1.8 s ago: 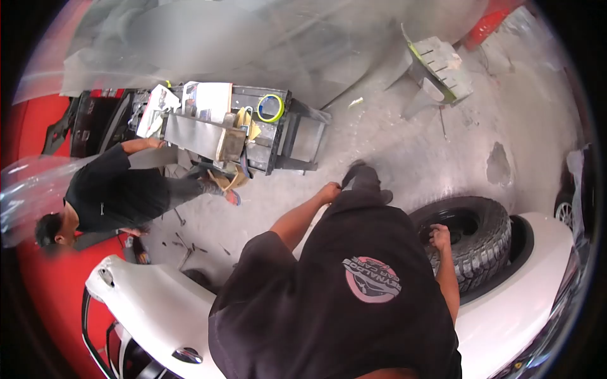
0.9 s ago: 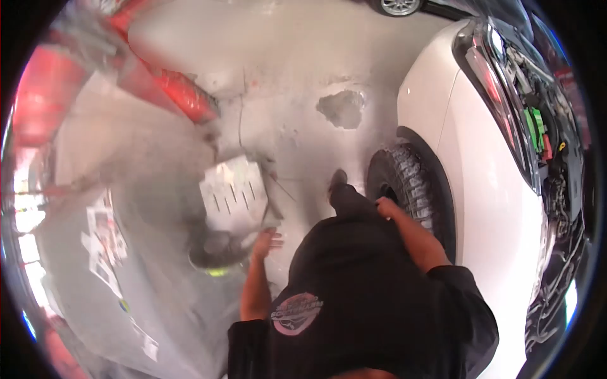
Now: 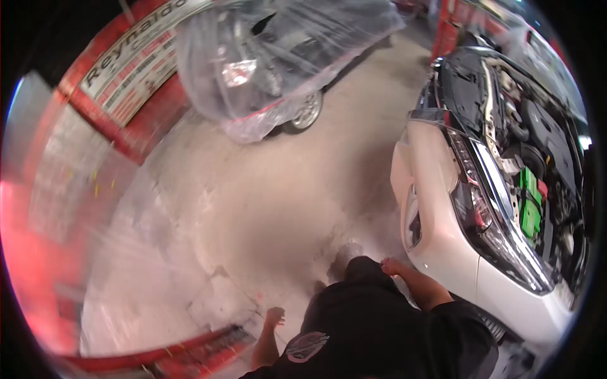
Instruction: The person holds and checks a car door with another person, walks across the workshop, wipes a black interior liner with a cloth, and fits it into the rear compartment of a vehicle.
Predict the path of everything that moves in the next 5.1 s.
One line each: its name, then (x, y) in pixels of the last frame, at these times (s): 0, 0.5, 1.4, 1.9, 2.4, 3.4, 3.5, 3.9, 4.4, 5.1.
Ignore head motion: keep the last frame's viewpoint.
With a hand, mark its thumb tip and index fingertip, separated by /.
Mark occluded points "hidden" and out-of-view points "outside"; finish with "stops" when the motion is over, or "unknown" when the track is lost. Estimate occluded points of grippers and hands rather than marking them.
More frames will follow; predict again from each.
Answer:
left hand: (283, 310)/(283, 310) (281, 189)/(284, 192) (338, 68)/(338, 69) (373, 50)/(372, 52) (380, 40)/(380, 40) (412, 22)/(412, 23) (412, 19)/(412, 20) (414, 11)/(414, 12) (406, 11)/(406, 12) (409, 4)/(409, 5)
right hand: (383, 269)/(380, 268) (366, 193)/(365, 197) (391, 100)/(393, 106) (410, 42)/(410, 48) (415, 45)/(415, 47) (423, 23)/(423, 24) (424, 23)/(424, 24) (428, 22)/(428, 24) (423, 11)/(423, 12) (425, 10)/(426, 13)

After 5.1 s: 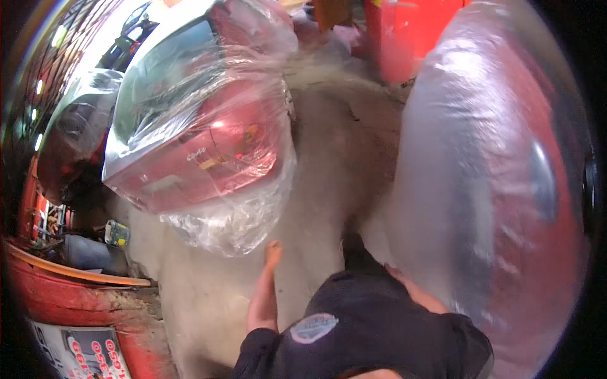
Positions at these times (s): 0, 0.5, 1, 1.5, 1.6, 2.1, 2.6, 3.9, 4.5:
left hand: (281, 246)/(283, 247) (299, 179)/(298, 180) (294, 72)/(296, 73) (293, 36)/(294, 39) (290, 26)/(292, 29) (288, 3)/(289, 5) outside outside outside
right hand: (385, 264)/(385, 266) (349, 109)/(351, 109) (350, 77)/(351, 81) (327, 29)/(328, 31) (316, 18)/(317, 21) (305, 12)/(307, 13) (304, 1)/(304, 3) outside outside

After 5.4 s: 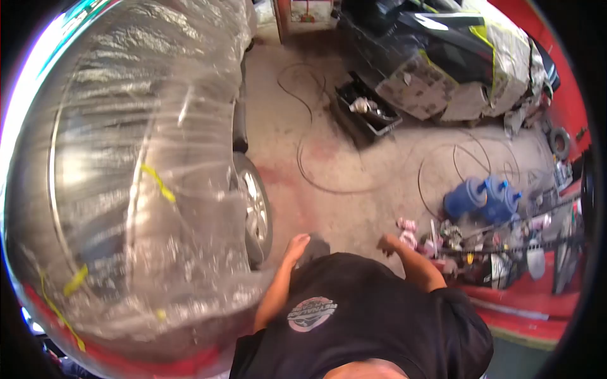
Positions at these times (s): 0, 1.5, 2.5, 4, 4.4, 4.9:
left hand: (308, 238)/(308, 237) (262, 32)/(261, 35) (300, 6)/(300, 8) outside outside outside
right hand: (376, 247)/(379, 250) (317, 51)/(317, 52) (315, 13)/(317, 15) (379, 1)/(380, 3) (402, 6)/(402, 9) outside

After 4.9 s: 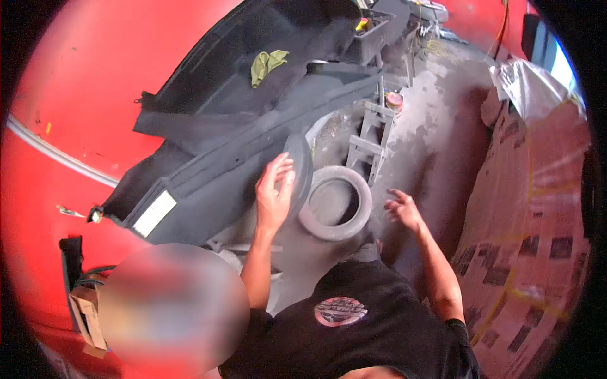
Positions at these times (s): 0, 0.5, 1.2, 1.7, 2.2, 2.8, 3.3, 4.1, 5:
black molded trunk liner: (261, 71) (261, 71) (277, 68) (270, 75) (271, 52) (253, 58) (220, 68) (200, 289) (189, 368)
olive green cloth: (267, 65) (267, 65) (264, 83) (248, 99) (292, 7) outside outside (159, 116) (126, 344)
left hand: (291, 174)/(286, 156) (320, 86)/(316, 75) (283, 75)/(279, 76) (291, 75)/(281, 77) (291, 68)/(280, 69) (291, 63)/(286, 63) (315, 35)/(294, 36) (309, 306)/(294, 300) (236, 361)/(233, 342)
right hand: (390, 202)/(389, 193) (325, 62)/(319, 57) (258, 74)/(257, 77) (254, 94)/(249, 96) outside outside outside (183, 124)/(159, 112) (135, 345)/(126, 349)

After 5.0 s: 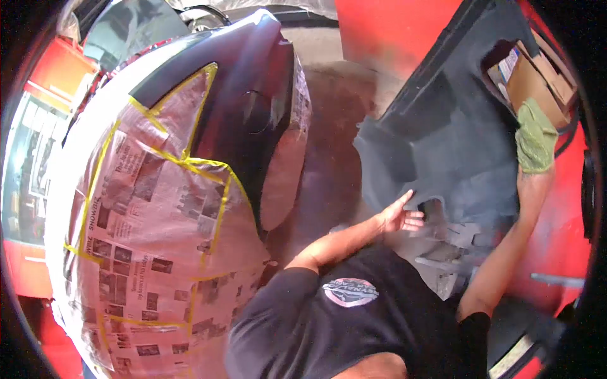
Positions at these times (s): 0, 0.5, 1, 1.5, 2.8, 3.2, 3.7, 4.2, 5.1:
black molded trunk liner: (451, 133) (418, 58) (371, 5) outside outside outside outside outside outside
olive green cloth: (535, 137) (454, 20) outside outside outside outside outside outside outside
left hand: (409, 189)/(422, 206) (408, 104)/(419, 121) (381, 47)/(393, 64) (351, 18)/(366, 25) outside outside/(273, 4) (269, 9)/(266, 14) (273, 13)/(272, 18) (277, 17)/(283, 21)
right hand: (528, 159)/(537, 143) (452, 31)/(453, 18) outside outside outside outside outside outside outside

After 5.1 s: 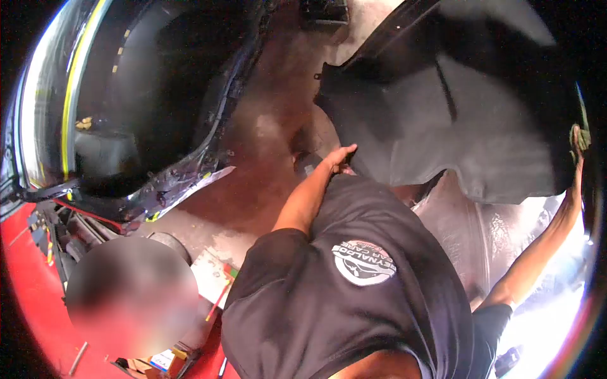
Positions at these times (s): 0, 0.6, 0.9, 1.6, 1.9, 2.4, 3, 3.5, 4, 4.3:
black molded trunk liner: (451, 104) (460, 72) (440, 67) (476, 82) (479, 134) (464, 101) (446, 79) (419, 80) (410, 29) (408, 20)
olive green cloth: (579, 140) hidden (496, 28) (422, 26) (516, 87) (486, 163) (466, 193) (431, 198) hidden hidden
left hand: (350, 144)/(349, 150) (423, 158)/(409, 126) (489, 170)/(480, 112) (470, 157)/(471, 146) (466, 166)/(470, 145) (477, 173)/(480, 148) (495, 148)/(493, 111) (498, 117)/(496, 79) (507, 130)/(493, 61) (508, 115)/(490, 33)

